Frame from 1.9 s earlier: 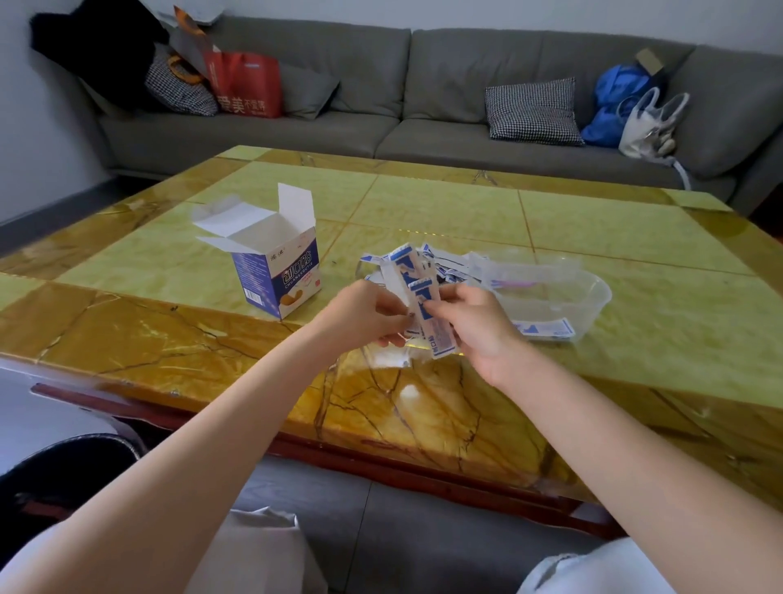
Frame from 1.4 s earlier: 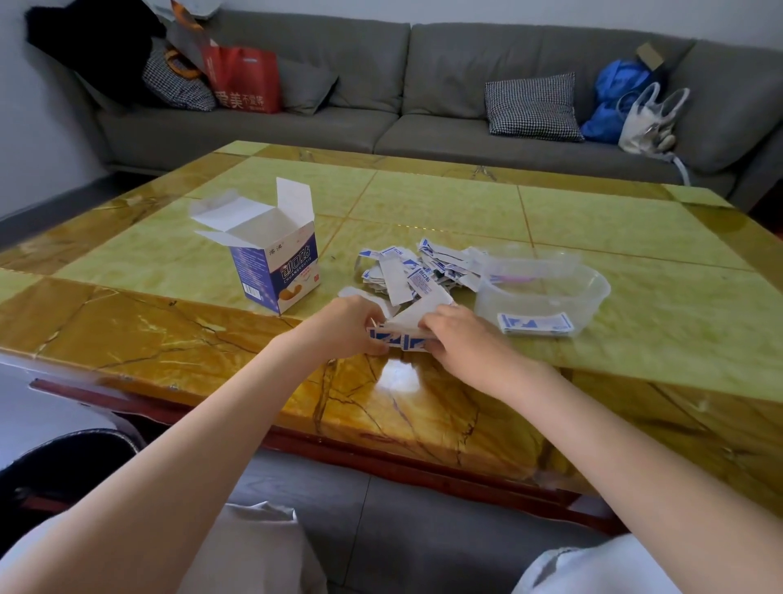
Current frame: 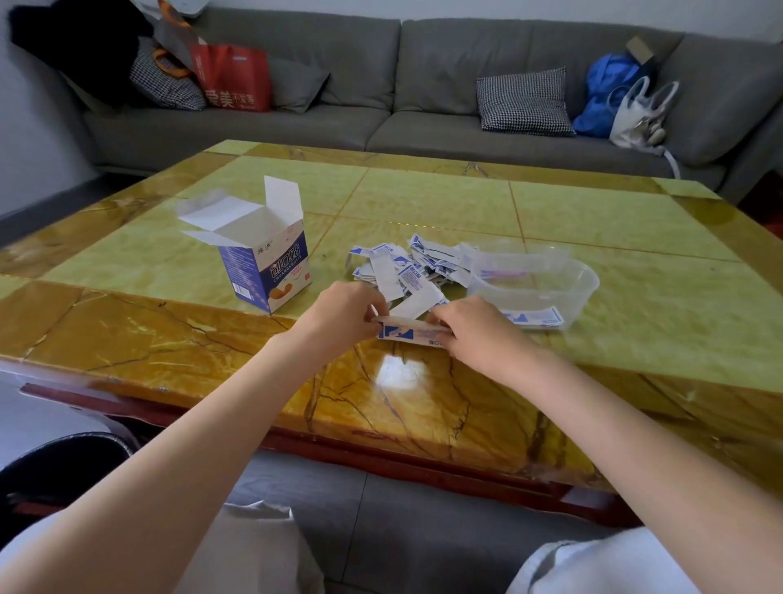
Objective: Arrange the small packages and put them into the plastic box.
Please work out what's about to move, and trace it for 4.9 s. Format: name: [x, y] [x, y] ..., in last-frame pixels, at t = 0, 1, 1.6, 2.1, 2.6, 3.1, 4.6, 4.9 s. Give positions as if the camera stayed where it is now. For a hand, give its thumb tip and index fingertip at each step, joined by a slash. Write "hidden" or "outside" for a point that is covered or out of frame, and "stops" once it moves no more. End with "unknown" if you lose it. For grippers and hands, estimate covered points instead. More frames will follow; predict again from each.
bunch of blue-and-white bandage packets: [410, 331] [404, 332] [403, 334] [512, 277] [526, 308] stops
bunch of blue-and-white bandage packets: hidden hidden hidden hidden hidden hidden [387, 322] [405, 324]
left hand: [380, 322]/[387, 316] [371, 320]/[378, 305] [374, 325]/[375, 322] [463, 250]/[465, 246] [490, 268]/[475, 281] [526, 262]/[490, 278] [367, 316]/[383, 289] [365, 321]/[373, 311]
right hand: [437, 330]/[422, 320] [428, 334]/[413, 325] [438, 328]/[424, 323] [520, 282]/[512, 274] [536, 286]/[510, 302] [530, 302]/[538, 298] [392, 322]/[384, 306] [421, 326]/[398, 285]

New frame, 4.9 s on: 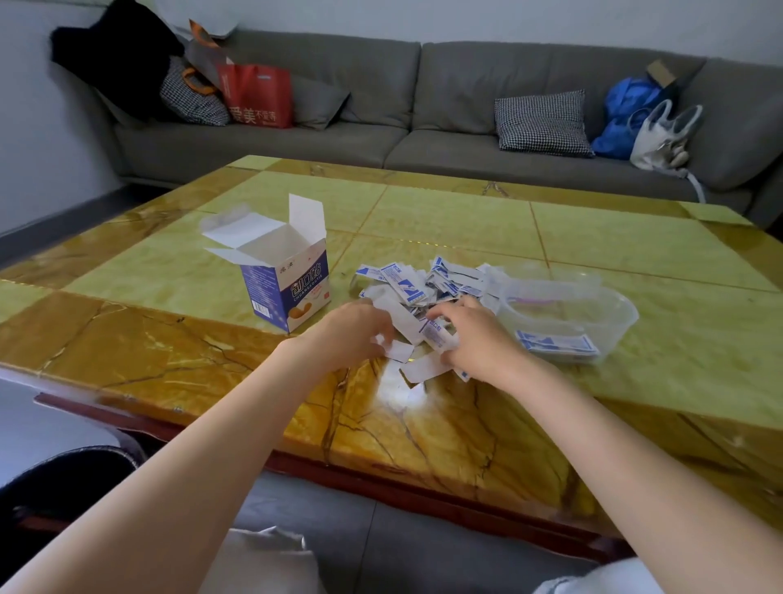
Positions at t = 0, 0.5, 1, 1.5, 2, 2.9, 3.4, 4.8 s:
bunch of blue-and-white bandage packets: [428, 349] [423, 334] [400, 306] [400, 302] [429, 280] [428, 328] [442, 336] [408, 310]
left hand: [387, 344]/[395, 333] [403, 330]/[411, 309] [365, 304]/[362, 309] [374, 290]/[369, 290] [382, 328]/[406, 298] [380, 358]/[379, 337] [418, 321]/[397, 326] [397, 293]/[388, 291]
right hand: [446, 351]/[422, 307] [427, 312]/[433, 320] [428, 293]/[442, 306] [410, 303]/[413, 289] [445, 290]/[444, 267] [437, 328]/[434, 334] [433, 319]/[431, 325] [414, 303]/[410, 304]

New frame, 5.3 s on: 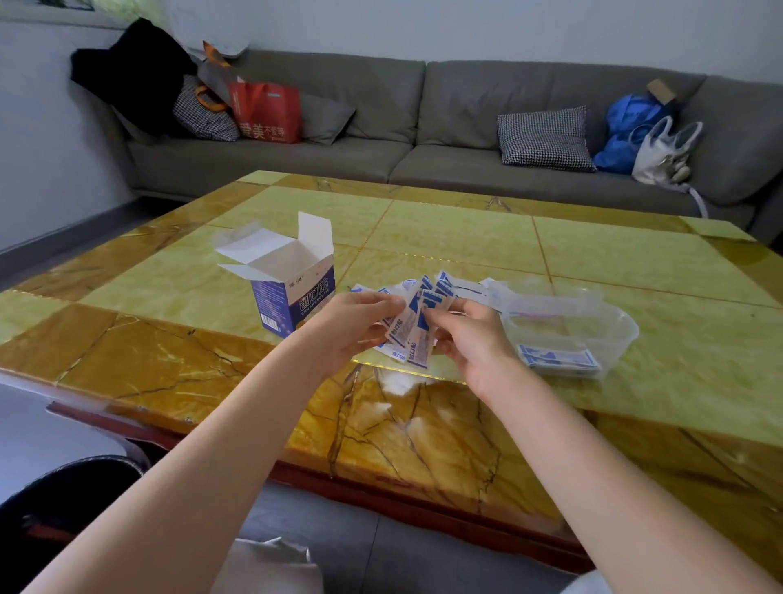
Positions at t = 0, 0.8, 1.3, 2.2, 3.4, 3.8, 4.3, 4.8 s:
bunch of blue-and-white bandage packets: [418, 321] [425, 371] [431, 373] [442, 346] [442, 387] stops
left hand: [405, 306]/[408, 308] [375, 346]/[397, 313] [405, 353]/[410, 332] [409, 309]/[407, 314] [411, 382]/[408, 367] [423, 394]/[431, 372] [419, 375]/[416, 371] [410, 370]/[410, 364]
right hand: [423, 315]/[424, 309] [448, 363]/[435, 367] [448, 365]/[435, 362] [438, 341]/[439, 340] [467, 395]/[468, 384] [466, 387]/[467, 386] [479, 413]/[467, 396] [476, 383]/[462, 384]

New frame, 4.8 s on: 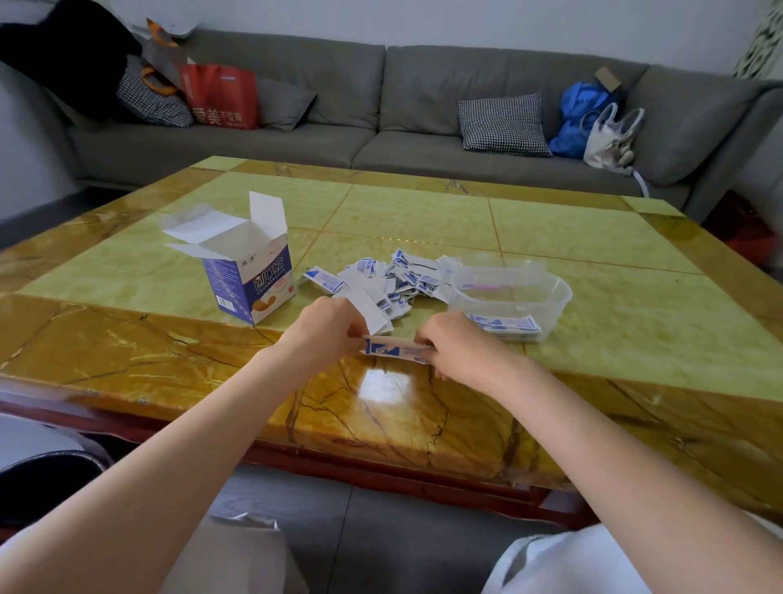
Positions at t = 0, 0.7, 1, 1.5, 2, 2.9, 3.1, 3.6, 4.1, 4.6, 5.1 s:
bunch of blue-and-white bandage packets: [398, 350] [520, 281] [496, 316] [506, 320] stops
bunch of blue-and-white bandage packets: hidden hidden hidden hidden hidden hidden hidden [379, 335] [390, 315] [373, 328] [382, 324]
left hand: [365, 340]/[366, 336] [505, 257]/[495, 263] [529, 287]/[515, 287] [505, 327]/[500, 296] [497, 323]/[484, 305] [435, 245]/[433, 246] [359, 324]/[365, 304] [360, 336]/[367, 314] [353, 303]/[363, 299] [325, 346]/[348, 305] [356, 335]/[358, 310]
right hand: [426, 348]/[414, 351] [533, 275]/[527, 272] [526, 296]/[513, 298] [524, 301]/[514, 310] [514, 311]/[513, 316] [446, 239]/[443, 251] [364, 308]/[366, 299] [388, 324]/[383, 321] [428, 303]/[413, 293] [425, 355]/[427, 351] [408, 316]/[410, 314]

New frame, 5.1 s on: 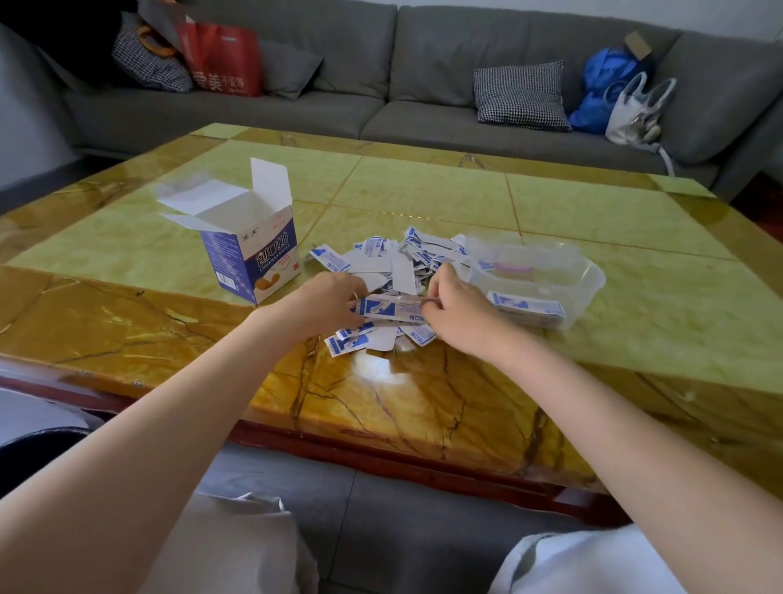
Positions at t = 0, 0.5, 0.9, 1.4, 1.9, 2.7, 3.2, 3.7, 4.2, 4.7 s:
bunch of blue-and-white bandage packets: [394, 307] [388, 312] [395, 293] [408, 331] [381, 323] [399, 313] [384, 347] [385, 310] [425, 337] [448, 340]
left hand: [365, 318]/[368, 291] [360, 317]/[371, 297] [358, 295]/[364, 288] [370, 333]/[356, 311] [368, 333]/[360, 321] [379, 333]/[369, 310] [354, 342]/[341, 342] [379, 305]/[365, 316] [409, 341]/[408, 326] [415, 329]/[419, 322]
right hand: [423, 299]/[425, 298] [395, 320]/[388, 300] [419, 283]/[420, 289] [429, 327]/[411, 320] [378, 325]/[390, 330] [418, 302]/[405, 302] [406, 341]/[388, 336] [406, 302]/[394, 292] [439, 340]/[440, 325] [476, 343]/[469, 342]

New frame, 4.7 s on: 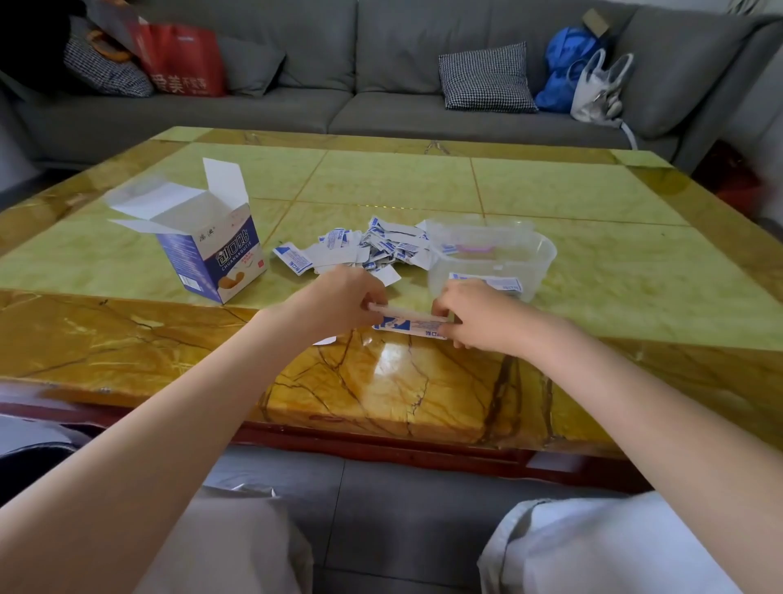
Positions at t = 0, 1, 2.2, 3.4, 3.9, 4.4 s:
bunch of blue-and-white bandage packets: [410, 322] [464, 215] [475, 270] stops
blue-and-white bandage packet: hidden [321, 322] hidden [319, 255] [310, 293] [336, 280]
blue-and-white bandage packet: [384, 277] [384, 277] hidden [353, 255] [348, 312] [363, 316]
left hand: [378, 314]/[383, 307] [424, 212]/[425, 203] [458, 215]/[461, 227] [309, 265]/[303, 264] [317, 293]/[325, 264] [327, 282]/[331, 275]
right hand: [437, 323]/[432, 323] [497, 209]/[506, 199] [506, 232]/[500, 243] [390, 259]/[377, 250] [370, 326]/[366, 296] [364, 328]/[357, 277]

